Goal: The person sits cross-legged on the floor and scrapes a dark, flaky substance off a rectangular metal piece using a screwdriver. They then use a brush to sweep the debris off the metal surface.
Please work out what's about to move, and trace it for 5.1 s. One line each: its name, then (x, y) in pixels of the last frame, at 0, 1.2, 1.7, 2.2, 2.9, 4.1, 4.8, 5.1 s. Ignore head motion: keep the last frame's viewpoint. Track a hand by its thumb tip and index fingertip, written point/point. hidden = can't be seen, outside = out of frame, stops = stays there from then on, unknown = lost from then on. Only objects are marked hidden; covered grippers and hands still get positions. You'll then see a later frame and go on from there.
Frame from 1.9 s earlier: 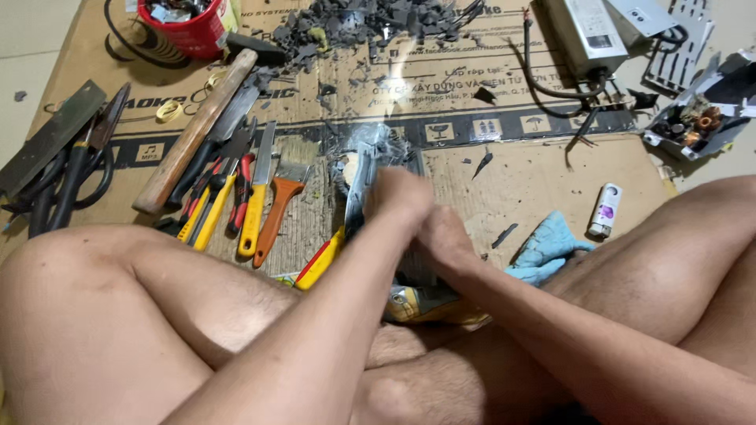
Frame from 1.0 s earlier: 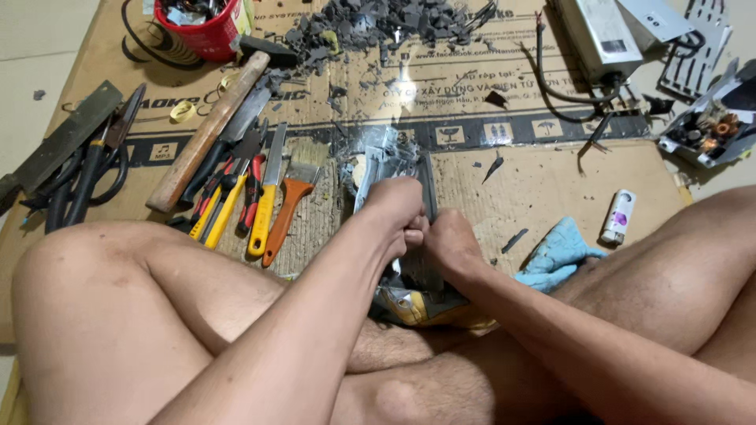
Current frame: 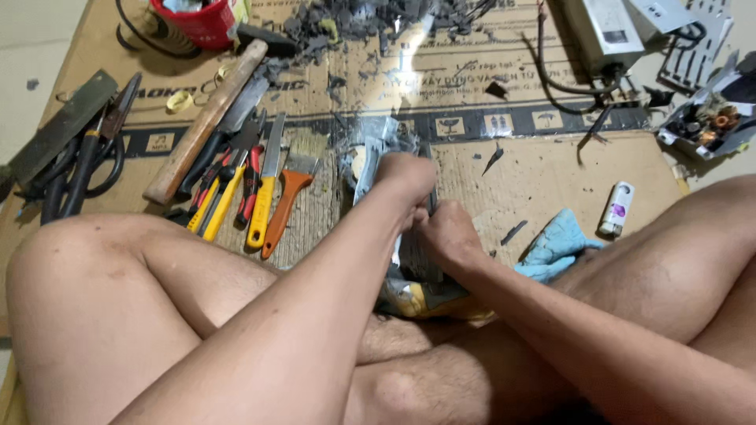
left hand: (417, 176)/(429, 184) (433, 191)/(420, 195) (407, 209)/(405, 212) (413, 210)/(406, 206) (406, 207)/(400, 195) (416, 212)/(403, 201) (409, 198)/(401, 178) (412, 208)/(394, 185)

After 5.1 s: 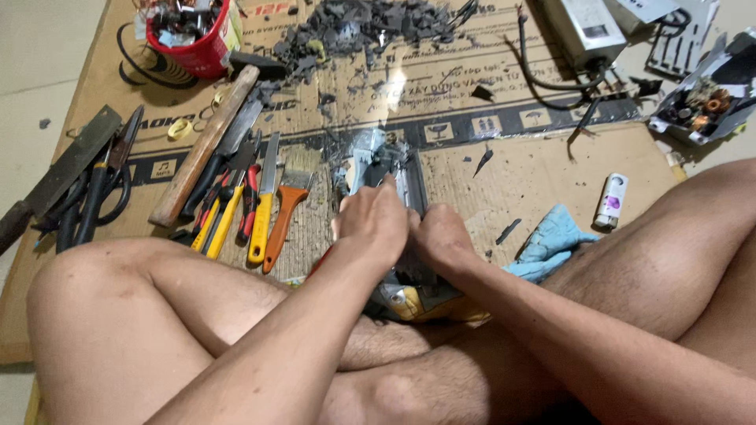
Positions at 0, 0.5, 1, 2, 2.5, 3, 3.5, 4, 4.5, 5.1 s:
left hand: (407, 214)/(389, 193) (393, 217)/(387, 189) (410, 217)/(390, 187) (378, 193)/(379, 197) (386, 206)/(384, 207) (392, 202)/(392, 186) (391, 219)/(384, 199) (388, 220)/(378, 192) (396, 216)/(384, 187) (392, 201)/(383, 177)

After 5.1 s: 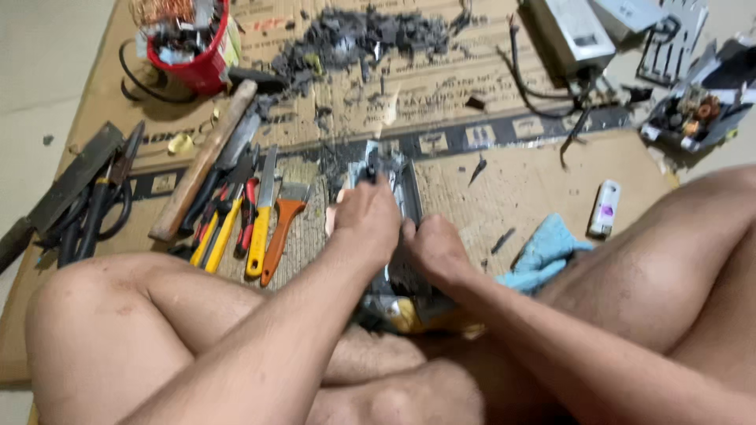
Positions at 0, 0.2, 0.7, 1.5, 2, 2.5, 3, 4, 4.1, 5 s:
rectangular metal casing with dark coating: (391, 224) (390, 223) (391, 221) (410, 194) (417, 186) (433, 188) (402, 227) (407, 222) (409, 223) (413, 183)
screwdriver with amber handle: hidden hidden hidden (344, 216) (294, 251) stops
knife with yellow handle: (262, 213) (262, 213) (262, 213) (262, 213) (262, 213) (262, 213) (257, 228) (349, 218) (352, 212) (338, 239)
left hand: (387, 210)/(379, 186) (387, 214)/(382, 192) (388, 212)/(380, 190) (360, 206)/(371, 207) (331, 236)/(333, 224) (274, 224)/(268, 214) (267, 227)/(257, 213) (362, 226)/(361, 231) (360, 217)/(361, 220) (390, 208)/(391, 219)
right hand: (405, 221)/(416, 238) (401, 221)/(416, 239) (405, 222)/(417, 237) (417, 211)/(429, 206) (460, 205)/(460, 184) (477, 211)/(477, 202) (434, 221)/(444, 237) (428, 230)/(438, 238) (431, 229)/(442, 237) (426, 214)/(430, 219)

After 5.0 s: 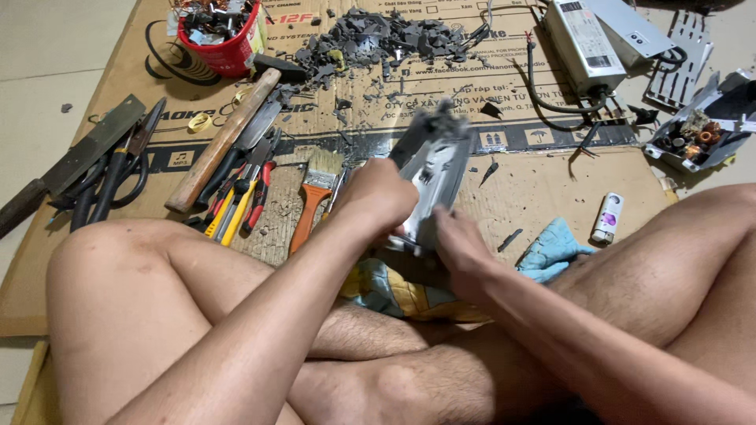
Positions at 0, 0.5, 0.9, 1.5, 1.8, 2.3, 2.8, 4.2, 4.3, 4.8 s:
rectangular metal casing with dark coating: (428, 177) (414, 173) (417, 146) (417, 142) (409, 174) (396, 169) stops
knife with yellow handle: (353, 223) (341, 239) (345, 230) (323, 197) (329, 218) (316, 224) (330, 244) (357, 218) (353, 213) (356, 230)
left hand: (407, 196)/(405, 209) (394, 230)/(376, 232) (381, 224)/(373, 222) (348, 179)/(346, 189) (372, 206)/(359, 218) (351, 217)/(349, 222) (361, 235)/(367, 225) (384, 230)/(386, 239) (381, 234)/(381, 234) (392, 236)/(390, 246)
right hand: (437, 209)/(439, 216) (468, 132)/(481, 161) (464, 185)/(461, 190) (479, 146)/(506, 125) (457, 183)/(479, 184) (443, 195)/(449, 196) (444, 212)/(453, 222) (444, 193)/(446, 212) stops

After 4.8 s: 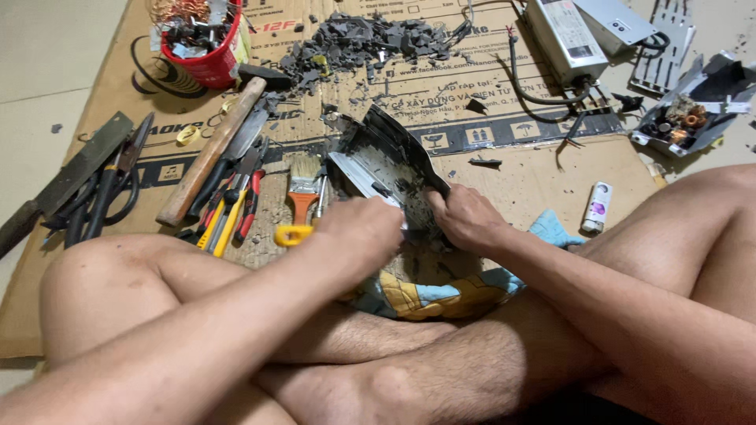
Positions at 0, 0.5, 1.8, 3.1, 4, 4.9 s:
rectangular metal casing with dark coating: (390, 174) (387, 175) (401, 155) (418, 158) (438, 162) (442, 179)
knife with yellow handle: (343, 234) (335, 225) (280, 200) (254, 196) (272, 203) (272, 203)
paintbrush with orange handle: (301, 203) (301, 203) (301, 203) (301, 203) (413, 184) (374, 161)
left hand: (382, 238)/(381, 247) (373, 236)/(375, 240) (326, 185)/(325, 192) (281, 191)/(287, 183) (394, 201)/(398, 196) (362, 167)/(370, 167)
right hand: (436, 191)/(438, 211) (429, 195)/(439, 214) (432, 193)/(437, 205) (446, 190)/(453, 211) (476, 114)/(468, 155) (467, 150)/(475, 174)

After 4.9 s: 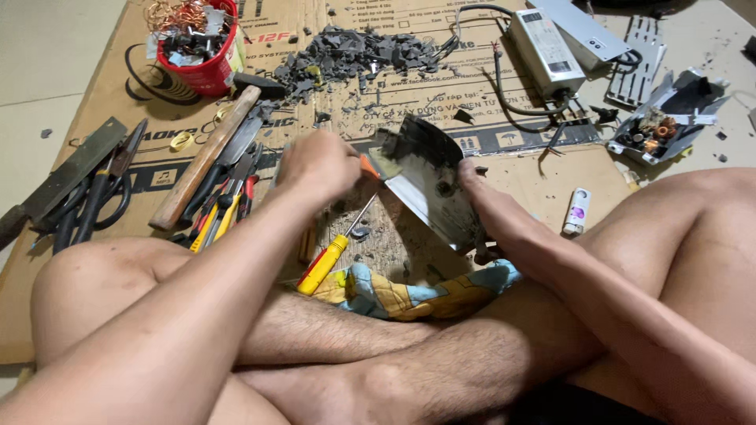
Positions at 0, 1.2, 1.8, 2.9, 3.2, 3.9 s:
rectangular metal casing with dark coating: (432, 183) (444, 148) (448, 169) (432, 177) (432, 177) (416, 148)
paintbrush with orange handle: (366, 165) (406, 144) (402, 158) (387, 166) (394, 173) (267, 150)
left hand: (355, 172)/(363, 172) (397, 160)/(397, 155) (420, 168)/(417, 178) (399, 164)/(396, 166) (402, 173)/(401, 178) (311, 170)/(279, 149)
right hand: (455, 154)/(463, 178) (450, 163)/(471, 165) (469, 145)/(484, 177) (446, 153)/(447, 187) (450, 155)/(455, 181) (447, 165)/(455, 183)

